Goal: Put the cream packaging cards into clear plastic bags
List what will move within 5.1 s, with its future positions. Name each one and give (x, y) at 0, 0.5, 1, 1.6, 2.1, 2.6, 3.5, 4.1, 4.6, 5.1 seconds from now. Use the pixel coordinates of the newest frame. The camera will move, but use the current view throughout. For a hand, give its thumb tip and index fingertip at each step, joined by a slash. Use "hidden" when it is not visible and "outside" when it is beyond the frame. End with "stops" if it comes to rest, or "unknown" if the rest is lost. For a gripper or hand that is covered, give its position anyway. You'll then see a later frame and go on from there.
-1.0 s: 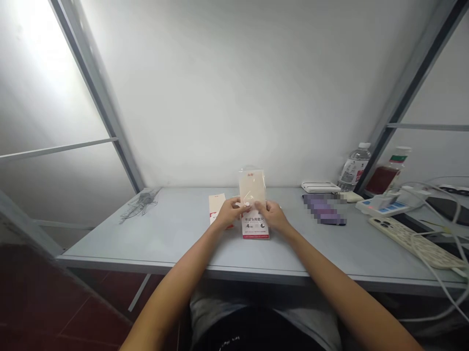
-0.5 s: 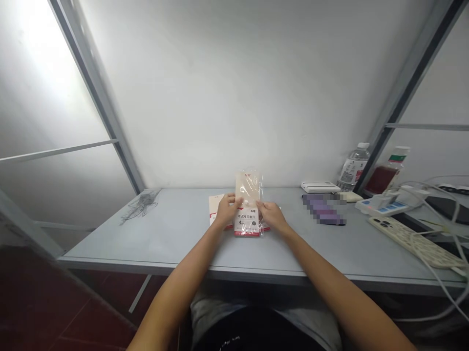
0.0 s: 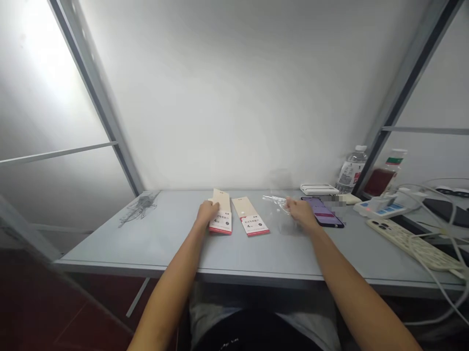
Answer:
cream packaging card with red edge: (221, 212) (218, 219) (222, 222) stops
clear plastic bag: (281, 202) (282, 215) (284, 217) (284, 217) (284, 217) (284, 217) (284, 217) hidden hidden hidden
cream packaging card in clear sleeve: (250, 215) (248, 215) (249, 215) (258, 209) (257, 214) (255, 216) (254, 211) (256, 207) stops
left hand: (218, 203)/(216, 208) (243, 216)/(234, 210) (239, 218)/(238, 221) (248, 212)/(246, 209) (246, 217)/(249, 218) (245, 219)/(246, 221) (244, 207)/(244, 208) (242, 203)/(244, 203) (246, 205)/(246, 209) (250, 210)/(247, 213)
right hand: (287, 199)/(286, 209) (293, 211)/(295, 211) (260, 207)/(260, 213) (255, 209)/(254, 214) (257, 217)/(257, 222) (258, 220)/(261, 225) (253, 212)/(253, 218) (258, 205)/(253, 204) stops

